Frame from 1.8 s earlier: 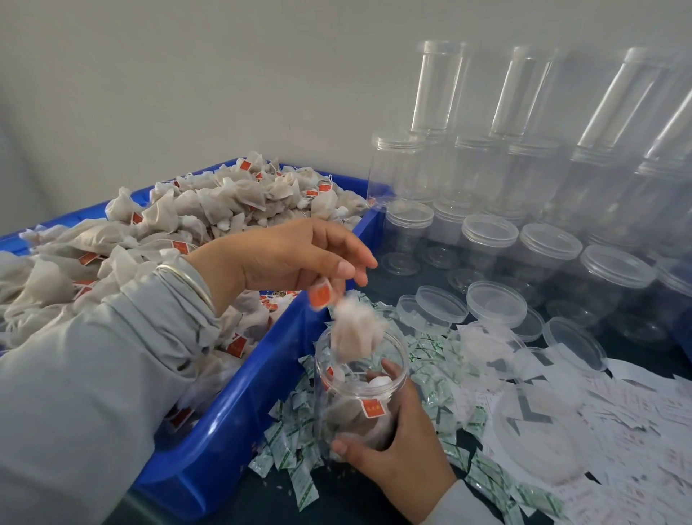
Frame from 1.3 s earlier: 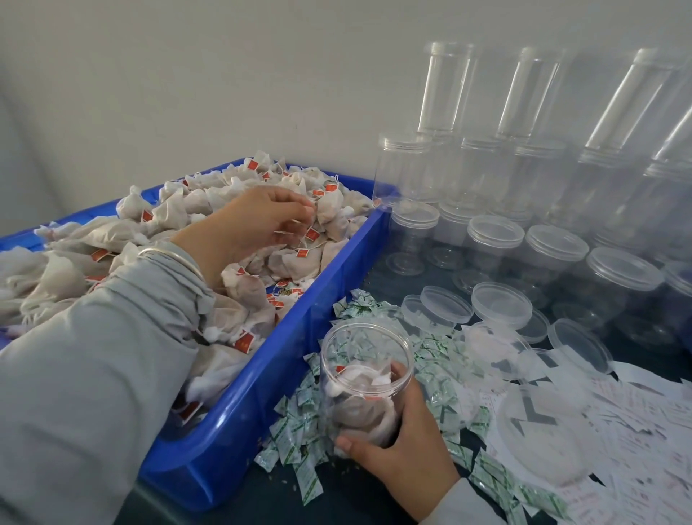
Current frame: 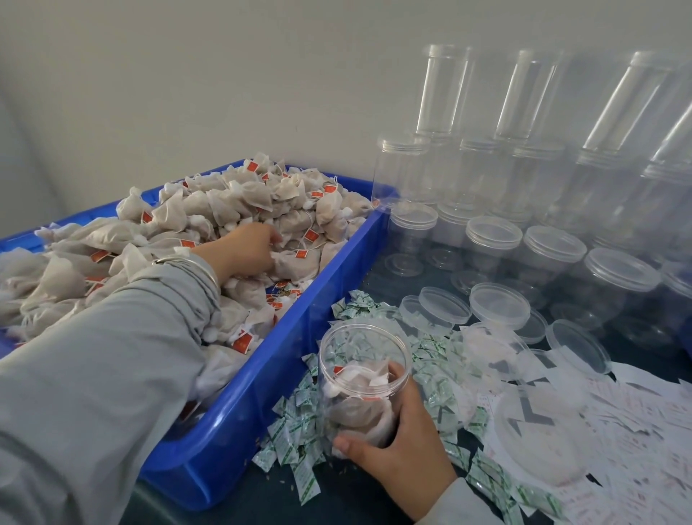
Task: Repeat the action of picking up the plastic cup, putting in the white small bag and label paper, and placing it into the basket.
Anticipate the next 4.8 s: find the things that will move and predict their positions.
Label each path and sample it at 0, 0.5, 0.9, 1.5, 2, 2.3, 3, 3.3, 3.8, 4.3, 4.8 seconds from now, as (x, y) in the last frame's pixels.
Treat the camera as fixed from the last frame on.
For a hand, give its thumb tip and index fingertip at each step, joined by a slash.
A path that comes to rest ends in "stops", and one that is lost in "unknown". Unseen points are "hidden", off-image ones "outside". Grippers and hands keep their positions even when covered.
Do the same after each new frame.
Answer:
clear plastic jar with tea bags: (362, 391) (362, 390) (362, 390) (360, 388) (399, 368) (441, 360) (431, 363) (428, 360) (428, 360) (465, 352) (461, 308)
white tea bag with red tag: hidden (339, 260) (342, 327) (361, 371) (400, 351) (443, 348) (433, 346) (432, 344) (431, 344) (467, 337) (465, 286)
small green-white desiccant packet: hidden hidden hidden hidden hidden hidden hidden (404, 275) (422, 304) (444, 302) (433, 261)
left hand: (267, 259)/(281, 243) (333, 265)/(343, 249) (331, 308)/(342, 296) (356, 281)/(371, 278) (374, 306)/(382, 314) (341, 346)/(335, 346) (375, 342)/(375, 340) (396, 267)/(394, 267) (434, 289)/(426, 288) (468, 399)/(478, 309) (491, 343)/(467, 278)
right hand: (331, 455)/(373, 374) (327, 451)/(362, 366) (331, 449)/(366, 365) (324, 448)/(360, 361) (360, 419)/(402, 352) (398, 382)/(448, 359) (387, 389)/(441, 345) (383, 391)/(448, 337) (385, 394)/(444, 337) (420, 381)/(485, 328) (491, 366)/(513, 334)

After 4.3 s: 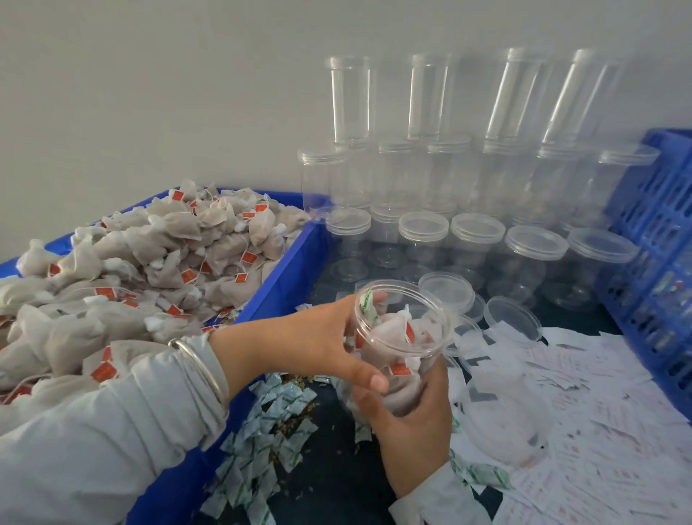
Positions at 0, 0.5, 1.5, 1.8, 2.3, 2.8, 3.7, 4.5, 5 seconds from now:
clear plastic jar with tea bags: (394, 350) (380, 307) (441, 363) (448, 374) (436, 363) (445, 367) (461, 348) outside outside
white tea bag with red tag: (394, 334) (383, 286) (446, 340) (452, 348) (440, 341) (448, 348) hidden hidden hidden
small green-white desiccant packet: (368, 304) (349, 267) (409, 315) (415, 320) (405, 314) (422, 328) (433, 330) outside hidden
white printed label paper: hidden hidden (547, 363) (553, 364) (550, 360) (518, 298) (466, 330) hidden outside
left hand: (395, 396)/(404, 304) (407, 338)/(389, 277) (478, 400)/(443, 330) (487, 410)/(456, 347) (470, 398)/(437, 327) (475, 419)/(448, 331) (494, 419)/(489, 311) unknown
right hand: (352, 387)/(412, 322) (414, 359)/(436, 323) (547, 388)/(544, 358) (572, 399)/(559, 369) (574, 373)/(571, 366) (548, 312)/(537, 286) (472, 385)/(464, 359) unknown

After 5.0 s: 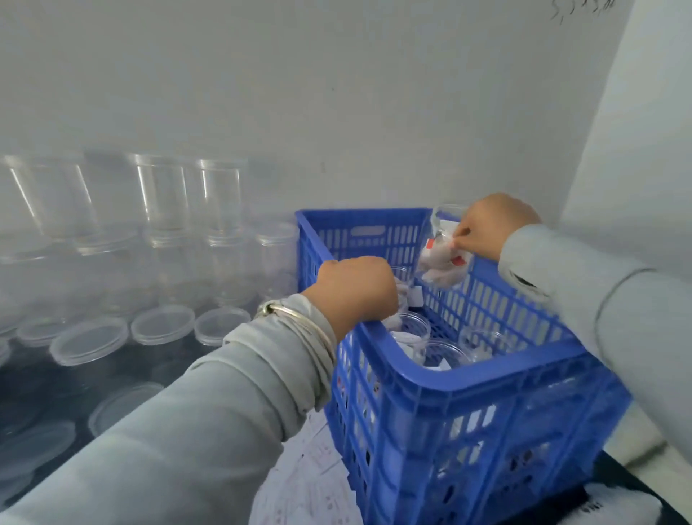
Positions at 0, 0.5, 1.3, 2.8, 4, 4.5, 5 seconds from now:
clear plastic jar with tea bags: (447, 249) (444, 334) hidden hidden hidden hidden hidden
white printed label paper: (449, 228) (446, 336) hidden hidden hidden hidden hidden
left hand: (381, 295)/(383, 284) (390, 296)/(385, 281) (292, 292)/(299, 280) outside outside outside outside
right hand: (458, 239)/(460, 247) (464, 329)/(456, 331) (309, 272)/(294, 281) outside outside outside outside

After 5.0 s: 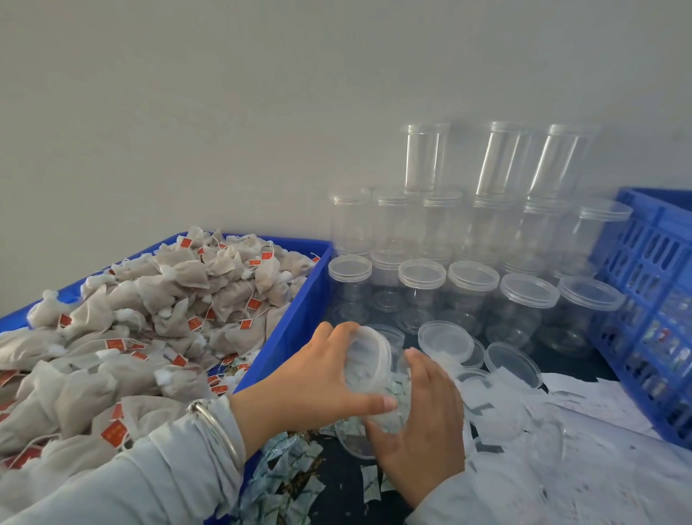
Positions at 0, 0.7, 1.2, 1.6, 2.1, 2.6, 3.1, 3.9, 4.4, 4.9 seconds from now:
clear plastic jar: (391, 384) (410, 377) (449, 359) (441, 360) (380, 390) (315, 436) (320, 426) stops
clear screw lid: (367, 363) (352, 369) (324, 340) (359, 345) stops
white tea bag with red tag: hidden hidden hidden hidden hidden hidden (190, 362) (333, 451) (329, 453) (328, 454)
left hand: (399, 401)/(370, 323) (383, 338)/(357, 357) (320, 293)/(344, 360) (309, 313)/(328, 333) (193, 274)/(211, 282) (217, 391)/(204, 383) (213, 350)/(212, 350) (277, 285)/(280, 293) (207, 375)/(198, 360) (202, 369)/(200, 361)
right hand: (365, 410)/(406, 350) (390, 393)/(401, 348) (419, 386)/(485, 341) (413, 392)/(477, 344) (326, 446)/(395, 356) (279, 505)/(323, 405) (280, 505)/(339, 393) (280, 493)/(328, 400) stops

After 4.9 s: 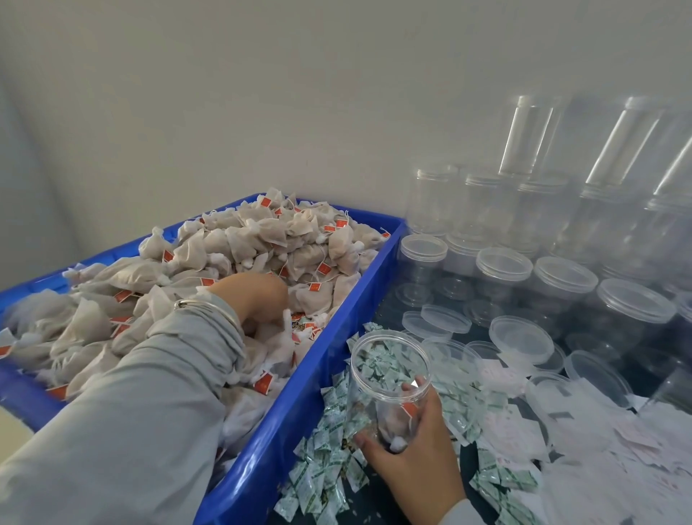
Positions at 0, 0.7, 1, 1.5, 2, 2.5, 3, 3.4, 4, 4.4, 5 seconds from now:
white tea bag with red tag: hidden (382, 284) (387, 389) (370, 411) (371, 411) (370, 411) (370, 410) hidden hidden hidden hidden
white tea bag with red tag: hidden hidden hidden hidden hidden (308, 277) (387, 351) (385, 415) stops
left hand: (278, 320)/(274, 313) (364, 260)/(375, 260) (383, 304)/(388, 304) (290, 283)/(290, 286) (264, 332)/(267, 311) (310, 257)/(312, 246) (367, 283)/(387, 272) (326, 254)/(332, 251) (313, 317)/(317, 300) (322, 326)/(320, 309) (322, 269)/(322, 263)

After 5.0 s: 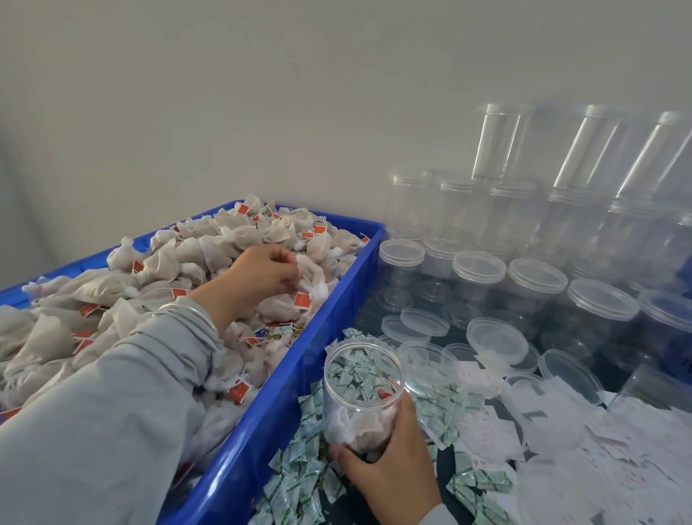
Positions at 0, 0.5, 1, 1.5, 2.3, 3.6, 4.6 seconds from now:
clear plastic jar: (362, 398) (362, 400) (361, 400) (360, 399) (362, 399) (399, 395) (381, 331)
white tea bag with red tag: (309, 279) (375, 385) (372, 389) (371, 386) (373, 387) (417, 407) (400, 341)
white tea bag with red tag: hidden hidden hidden hidden (321, 273) (389, 358) (371, 308)
left hand: (298, 277)/(297, 271) (351, 292)/(357, 273) (297, 280)/(305, 275) (325, 313)/(335, 307) (306, 279)/(316, 267) (391, 345)/(403, 293) (391, 313)/(395, 300)
right hand: (324, 459)/(379, 378) (321, 457)/(383, 374) (319, 456)/(375, 372) (321, 454)/(381, 370) (321, 456)/(376, 372) (374, 427)/(417, 371) (330, 501)/(336, 466)

